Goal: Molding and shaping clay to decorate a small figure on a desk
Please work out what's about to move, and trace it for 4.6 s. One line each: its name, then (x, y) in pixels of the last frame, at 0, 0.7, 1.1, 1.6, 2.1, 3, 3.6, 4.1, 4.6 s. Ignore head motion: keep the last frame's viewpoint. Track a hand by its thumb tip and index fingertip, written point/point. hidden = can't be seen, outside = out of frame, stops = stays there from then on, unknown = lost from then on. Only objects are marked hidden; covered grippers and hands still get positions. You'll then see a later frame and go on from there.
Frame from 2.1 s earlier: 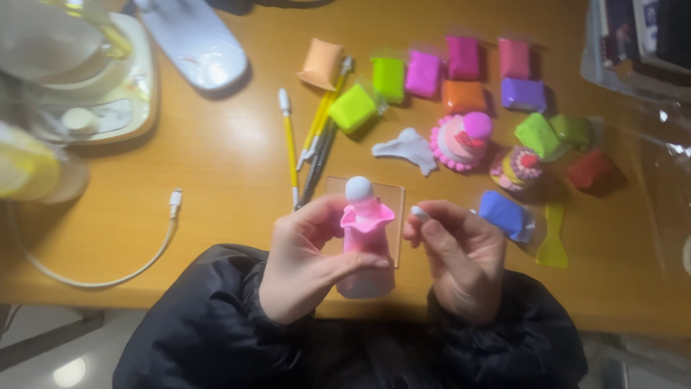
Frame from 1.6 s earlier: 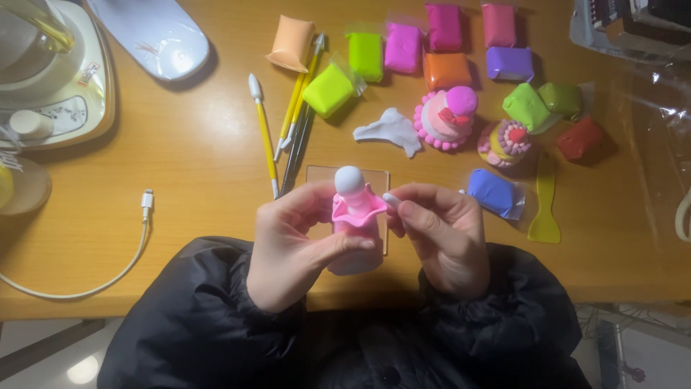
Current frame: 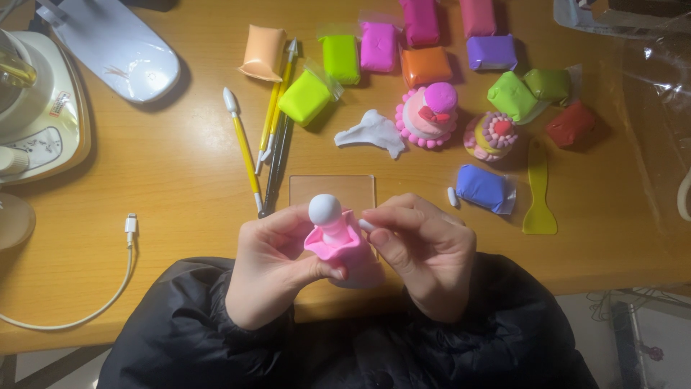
left hand: (349, 270)/(344, 215) (351, 277)/(346, 218) (354, 281)/(348, 221) (360, 283)/(360, 228) (356, 281)/(348, 218) (356, 277)/(349, 217) (357, 275)/(350, 217) (361, 278)/(354, 219) (356, 261)/(349, 214)
right hand: (374, 232)/(365, 220) (367, 229)/(358, 221) (370, 231)/(364, 224) (394, 223)/(372, 218) (394, 240)/(369, 231) (397, 233)/(373, 218) (387, 230)/(369, 218) (371, 228)/(367, 228) (394, 218)/(374, 208)

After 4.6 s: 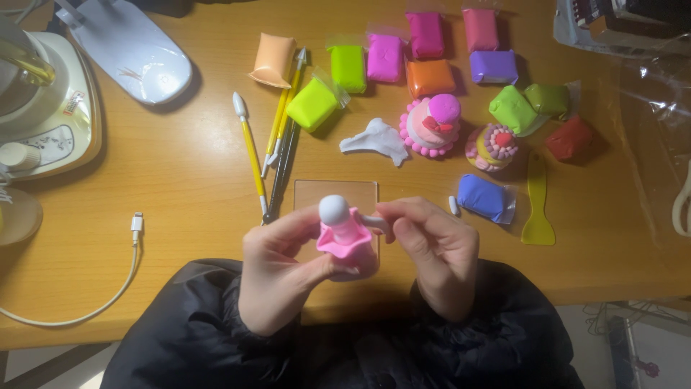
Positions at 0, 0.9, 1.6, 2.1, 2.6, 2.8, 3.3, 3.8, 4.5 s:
pink and white clay figure: (347, 242) (344, 229) (339, 238) (351, 252) (351, 255) (350, 258) stops
white clay arm strip: (374, 221) (363, 207) (343, 212) (342, 220) hidden hidden hidden hidden hidden
left hand: (362, 263)/(355, 217) (358, 246)/(347, 205) (349, 244)/(317, 212) (320, 230)/(318, 229) (338, 214)/(329, 222) (339, 219)/(325, 228) (330, 222)/(328, 228) (328, 221)/(327, 229) (336, 225)/(337, 226)
right hand: (400, 223)/(380, 212) (366, 225)/(367, 209) (357, 229)/(354, 208) (352, 227)/(349, 214) (351, 227)/(337, 216) (350, 230)/(335, 222) (352, 230)/(334, 220) (350, 229)/(336, 221) (356, 230)/(340, 219)

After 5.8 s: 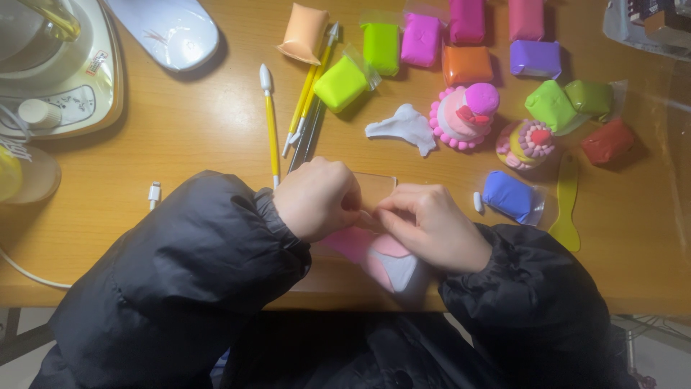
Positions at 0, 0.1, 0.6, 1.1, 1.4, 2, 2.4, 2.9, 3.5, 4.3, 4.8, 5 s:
pink and white clay figure: (367, 250) (367, 250) (367, 249) (365, 250) (368, 249) (371, 233) (389, 203) (384, 199) (379, 194) (384, 198) (285, 118) (180, 93)
white clay arm strip: hidden hidden hidden (353, 216) (365, 212) (391, 199) (415, 186) (409, 179) (402, 173) (410, 173) (309, 91) hidden
left hand: (358, 217)/(356, 208) (358, 216)/(355, 210) (359, 214)/(356, 212) (326, 248)/(320, 230) (348, 243)/(333, 221) (376, 238)/(362, 190) (390, 232)/(380, 178) (380, 218)/(378, 172) (375, 216)/(368, 172) (381, 226)/(372, 176) (297, 154)/(259, 98) (182, 107)/(126, 80)
right hand: (381, 214)/(371, 216) (380, 217)/(370, 221) (375, 221)/(368, 225) (370, 226)/(371, 233) (380, 226)/(376, 230) (395, 230)/(385, 224) (412, 211)/(398, 185) (409, 198)/(400, 187) (409, 196)/(401, 186) (429, 203)/(411, 187) (483, 202)/(472, 192) (496, 215)/(493, 204)

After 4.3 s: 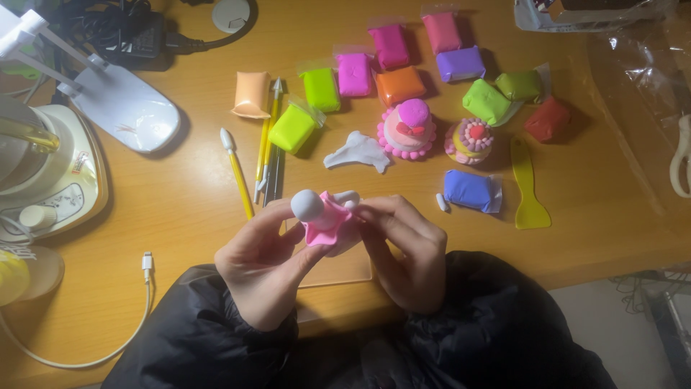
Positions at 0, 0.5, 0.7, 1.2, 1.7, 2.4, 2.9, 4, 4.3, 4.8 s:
pink and white clay figure: (329, 224) (236, 175) (150, 173) (158, 178) (164, 195) (350, 283) (347, 281) (197, 245) stops
white clay arm strip: (348, 197) (253, 148) hidden hidden hidden (375, 259) hidden (209, 215) stops
thick white clay roll: hidden (405, 228) (405, 228) (405, 228) (405, 228) (405, 228) (405, 228) (392, 241) (429, 225) (422, 229)
small white clay piece: (442, 202) (442, 202) (442, 202) (442, 202) (442, 202) (442, 202) (442, 202) (442, 202) (442, 202) (424, 205)
left hand: (327, 249)/(309, 209) (247, 204)/(199, 168) (148, 186)/(97, 177) (161, 189)/(124, 178) (168, 216)/(139, 180) (351, 316)/(347, 264) (358, 310)/(349, 262) (186, 265)/(163, 245) (375, 310)/(373, 285) (362, 296)/(353, 273)
right hand: (363, 220)/(349, 209) (420, 206)/(410, 200) (439, 215)/(434, 206) (441, 218)/(435, 207) (434, 216)/(429, 207) (349, 294)/(346, 262) (360, 299)/(356, 228) (400, 248)/(407, 248) (424, 242)/(436, 229) (423, 209)/(427, 206)

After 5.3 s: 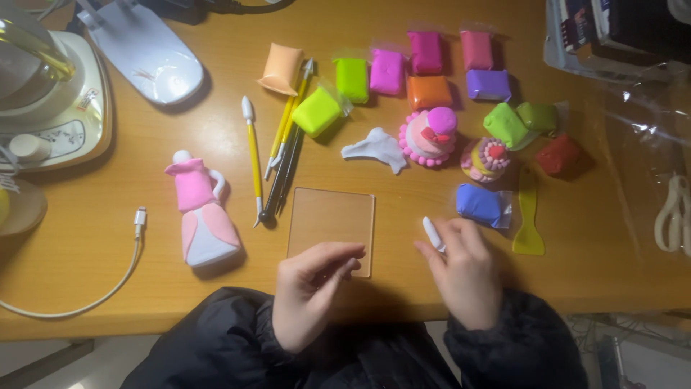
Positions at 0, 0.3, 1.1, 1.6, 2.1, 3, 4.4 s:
thick white clay roll: (433, 233) (433, 230) (434, 221) (445, 216) stops
small white clay piece: hidden hidden hidden hidden hidden (371, 246) (369, 262)
left hand: (355, 262)/(362, 252) (380, 271)/(381, 248) (337, 252)/(355, 245) (357, 239)/(375, 205) (362, 228)/(377, 211) (366, 251)/(370, 236) (372, 268)/(380, 246)
right hand: (417, 245)/(432, 222) (381, 269)/(386, 259) (433, 228)/(437, 203) (350, 313)/(347, 220) (349, 303)/(349, 231) (371, 258)/(370, 237) (378, 269)/(359, 261)

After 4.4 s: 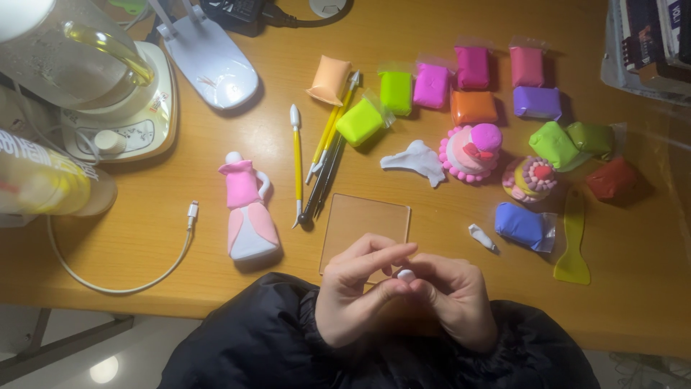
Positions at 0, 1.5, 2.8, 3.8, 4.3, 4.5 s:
small white clay piece: (405, 276) (403, 280) (406, 234) (338, 207) (395, 238) (394, 241)
clear square acrylic plate: (366, 238) (366, 238) (366, 238) (394, 251) (418, 245) (394, 239)
left hand: (409, 282)/(417, 261) (413, 288)/(414, 274) (381, 274)/(377, 236) (333, 219)/(327, 213) (362, 237)/(365, 215) (311, 247)/(329, 239)
right hand: (413, 284)/(393, 273) (412, 284)/(395, 273) (411, 239)/(410, 229) (391, 301)/(387, 223) (417, 294)/(428, 214) (393, 281)/(389, 202)

